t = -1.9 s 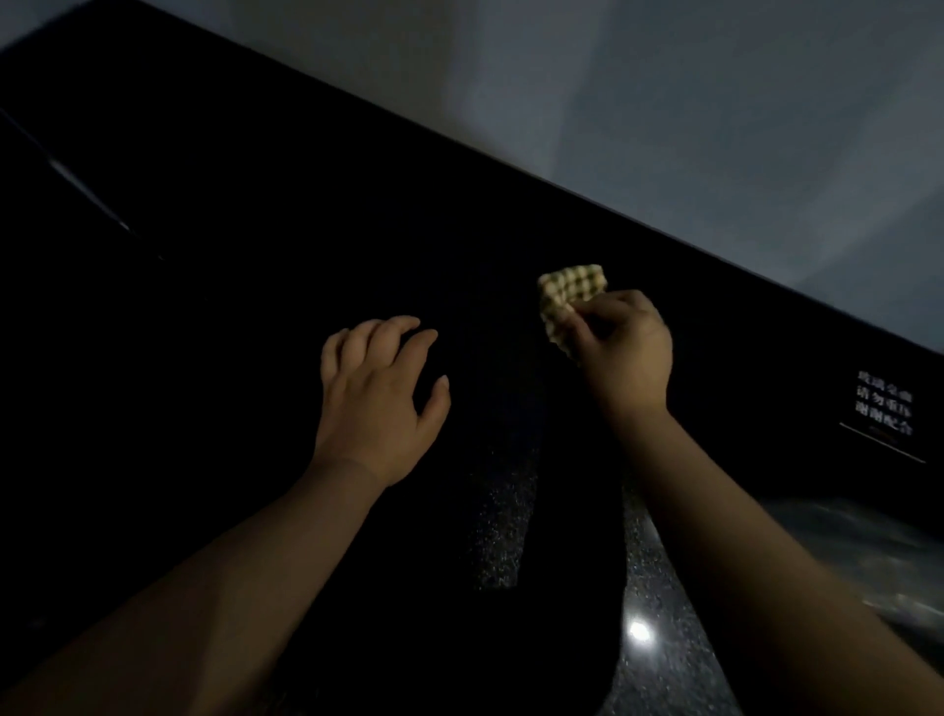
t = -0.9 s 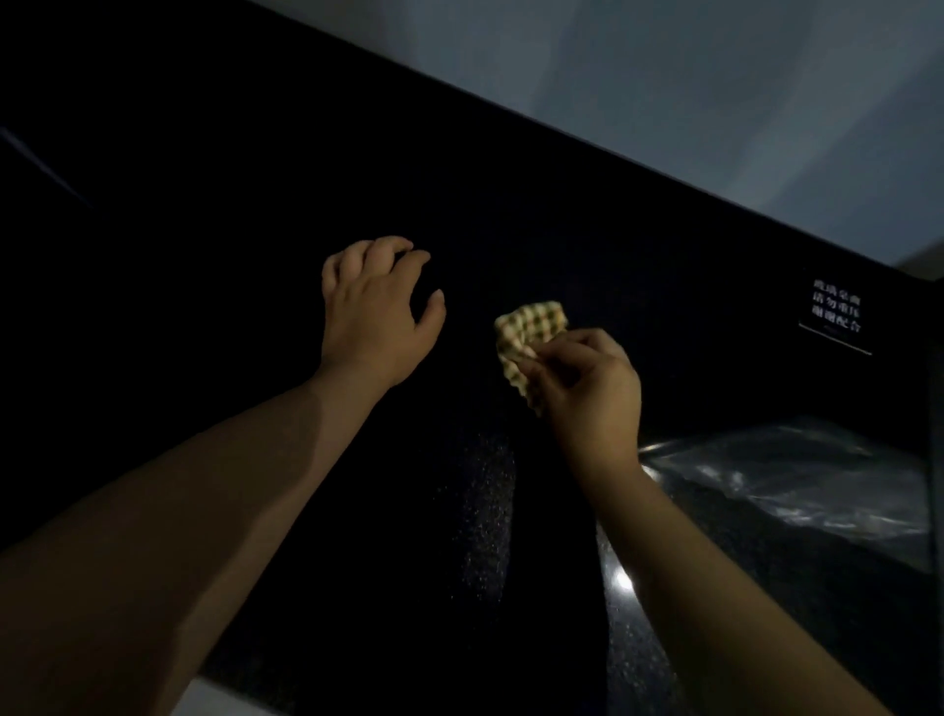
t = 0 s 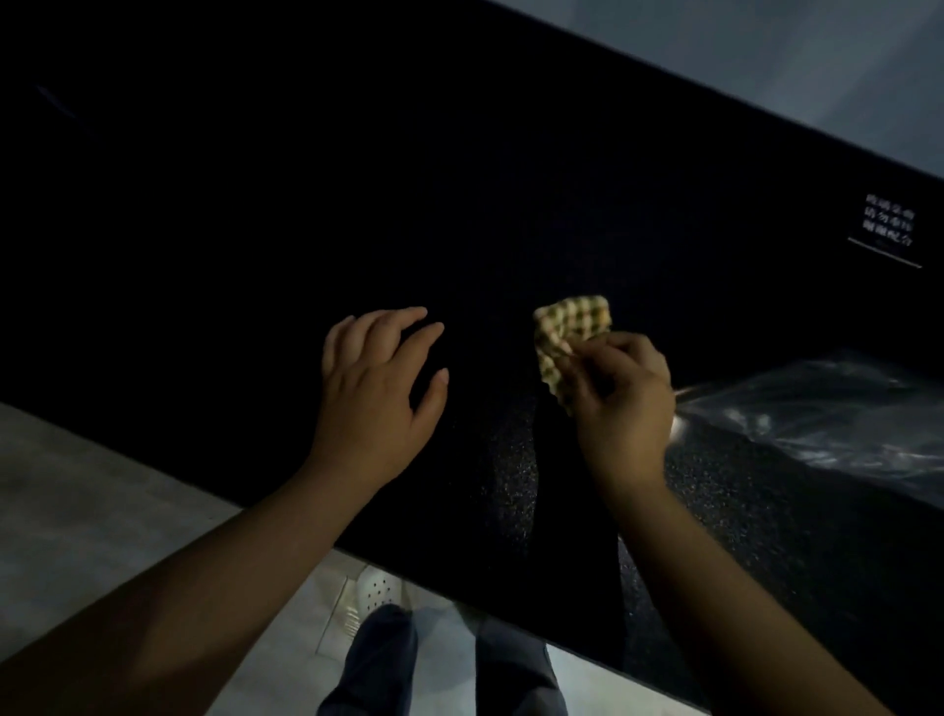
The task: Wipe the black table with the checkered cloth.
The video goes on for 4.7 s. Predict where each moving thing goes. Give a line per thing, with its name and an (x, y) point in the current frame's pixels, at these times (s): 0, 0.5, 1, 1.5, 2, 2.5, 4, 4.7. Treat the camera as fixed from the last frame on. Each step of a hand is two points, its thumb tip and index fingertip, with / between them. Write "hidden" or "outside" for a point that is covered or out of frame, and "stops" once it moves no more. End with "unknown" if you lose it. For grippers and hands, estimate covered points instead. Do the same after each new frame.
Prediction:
yellow checkered cloth: (566, 337) (524, 473) (486, 566) (548, 318) (610, 111) (618, 47) (523, 207) (499, 261)
left hand: (439, 367)/(433, 324) (440, 367)/(434, 324) (394, 446)/(399, 404) (316, 353)/(320, 316) (415, 178)/(407, 157) (424, 164)/(412, 131) (421, 167)/(409, 132) (374, 279)/(382, 248)
right hand: (564, 362)/(568, 340) (528, 503)/(527, 477) (487, 597)/(485, 578) (550, 335)/(554, 310) (610, 116)/(618, 108) (621, 41)/(629, 56) (526, 223)/(528, 217) (499, 284)/(500, 265)

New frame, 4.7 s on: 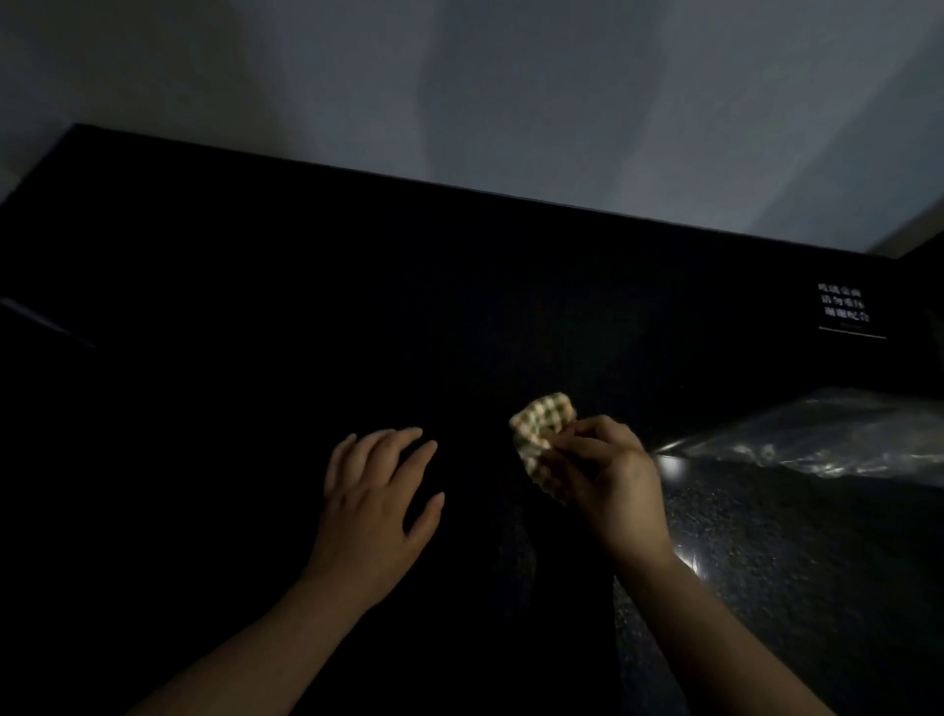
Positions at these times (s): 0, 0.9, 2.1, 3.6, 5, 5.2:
yellow checkered cloth: (541, 434) (560, 550) (582, 506) (514, 235) (503, 362) (473, 431)
left hand: (436, 489)/(428, 445) (433, 493)/(425, 441) (435, 508)/(427, 452) (408, 377)/(395, 347) stops
right hand: (548, 456)/(544, 438) (562, 582)/(561, 557) (584, 520)/(585, 496) (516, 242)/(520, 240) (502, 382)/(502, 370) (479, 454)/(477, 443)

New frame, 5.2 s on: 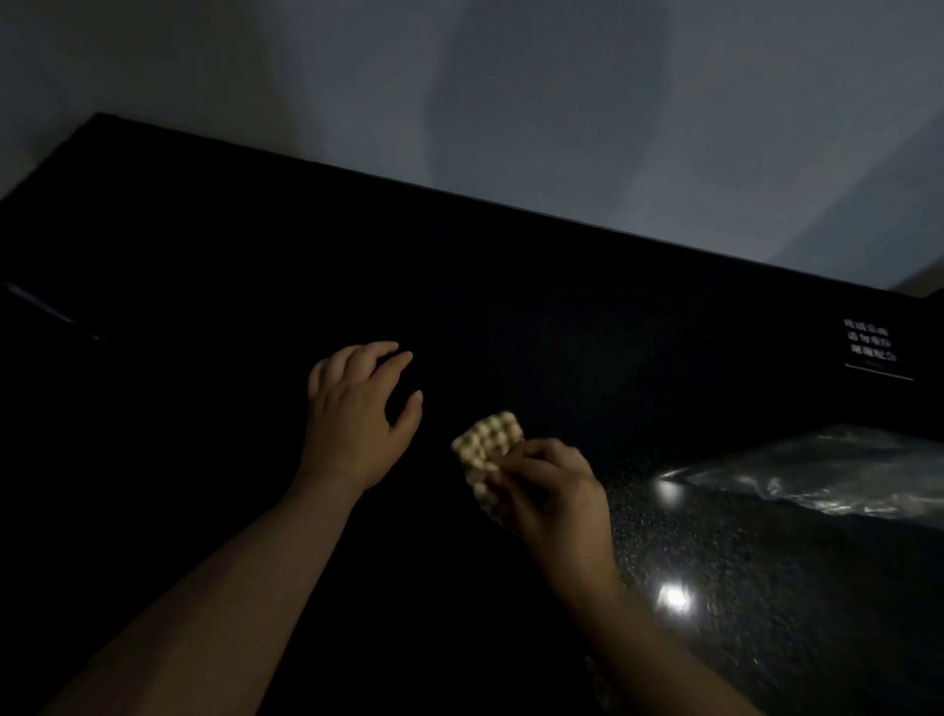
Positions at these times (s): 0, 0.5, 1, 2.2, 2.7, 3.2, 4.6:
yellow checkered cloth: (487, 453) (490, 496) (502, 522) outside (498, 424) (515, 229) (440, 294)
left hand: (416, 390)/(404, 357) (365, 534)/(365, 495) (353, 584)/(357, 525) (339, 606)/(342, 549) (316, 469)/(312, 422) (355, 346)/(343, 313) (353, 341)/(346, 306)
right hand: (492, 478)/(491, 466) (491, 535)/(488, 506) (502, 561)/(501, 537) outside (499, 433)/(498, 417) (518, 232)/(522, 227) (445, 302)/(443, 297)

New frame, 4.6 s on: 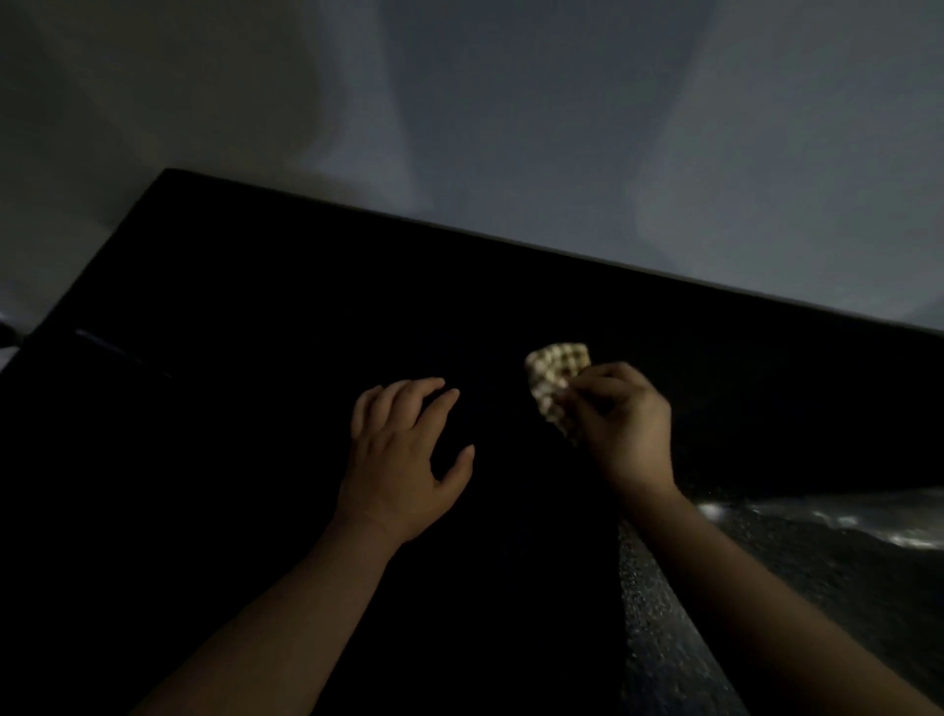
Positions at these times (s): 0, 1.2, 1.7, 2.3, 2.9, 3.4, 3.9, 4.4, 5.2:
yellow checkered cloth: (556, 381) (535, 526) (511, 612) (503, 711) outside outside (522, 552) (559, 265) (516, 297)
left hand: (469, 444)/(451, 394) (465, 444)/(448, 393) (390, 603)/(394, 550) (361, 680)/(368, 597) (357, 702)/(366, 596) (359, 702)/(363, 603) (324, 587)/(328, 505) (380, 381)/(368, 342) (373, 388)/(366, 346)
right hand: (562, 390)/(560, 385) (542, 557)/(538, 528) (507, 658)/(506, 623) outside outside outside (529, 569)/(534, 545) (565, 264)/(571, 264) (511, 312)/(518, 309)

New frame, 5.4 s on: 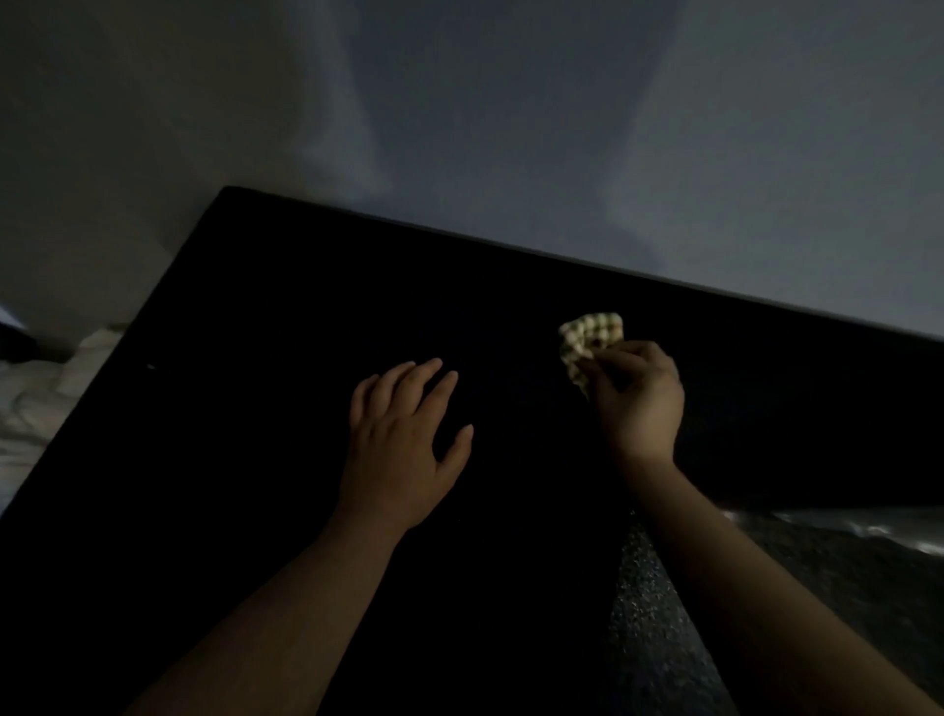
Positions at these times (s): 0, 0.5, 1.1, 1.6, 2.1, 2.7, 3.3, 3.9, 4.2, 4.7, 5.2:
yellow checkered cloth: (588, 344) (595, 387) (574, 474) (583, 522) (514, 675) outside outside (549, 587) (551, 351) (524, 237) (519, 270)
left hand: (465, 421)/(448, 375) (464, 422)/(446, 374) (461, 421)/(444, 380) (386, 644)/(388, 575) (374, 673)/(376, 585) (369, 706)/(372, 618) outside (318, 646)/(331, 566) (341, 461)/(338, 413) (329, 415)/(321, 378) (328, 414)/(318, 378)
right hand: (585, 364)/(590, 354) (594, 409)/(596, 393) (573, 505)/(574, 481) (583, 552)/(586, 529) outside/(517, 683) outside outside (546, 609)/(550, 583) (552, 356)/(560, 347) (511, 247)/(529, 264) (523, 287)/(527, 289)

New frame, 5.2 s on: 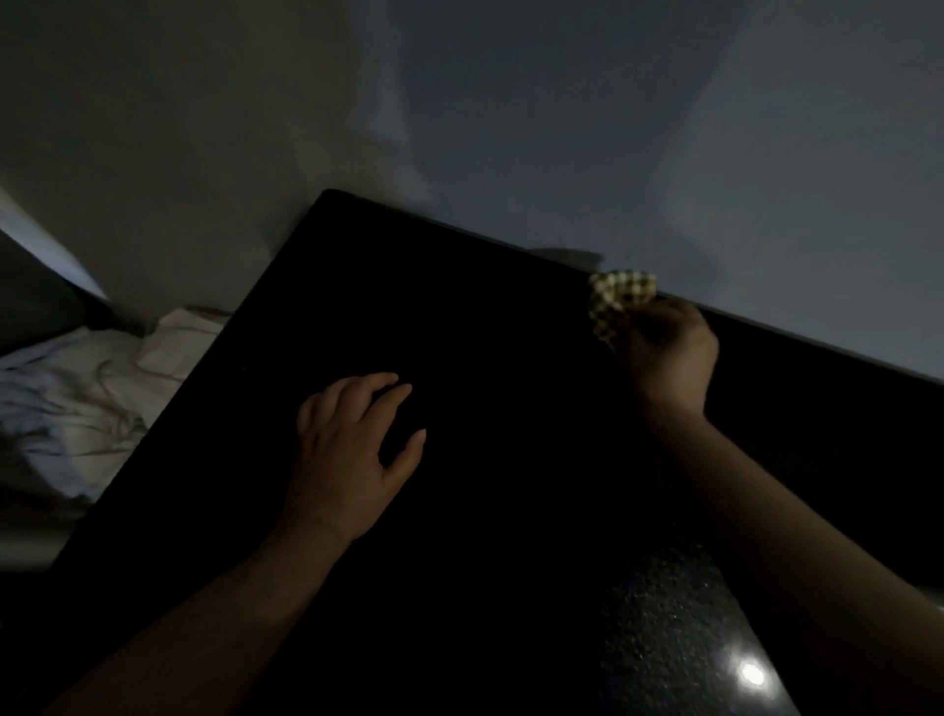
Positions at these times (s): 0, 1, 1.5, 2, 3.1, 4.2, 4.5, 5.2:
yellow checkered cloth: (617, 301) (520, 469) (518, 515) (515, 576) outside outside (545, 482) (548, 247)
left hand: (419, 430)/(407, 390) (418, 428)/(406, 390) (418, 430)/(407, 388) (377, 590)/(386, 529) outside/(316, 655) outside/(248, 712) (293, 607)/(315, 542) (356, 451)/(354, 404)
right hand: (620, 320)/(621, 322) (522, 504)/(517, 484) (516, 556)/(515, 526) (510, 618)/(512, 586) outside outside (548, 504)/(554, 478) (542, 256)/(552, 271)

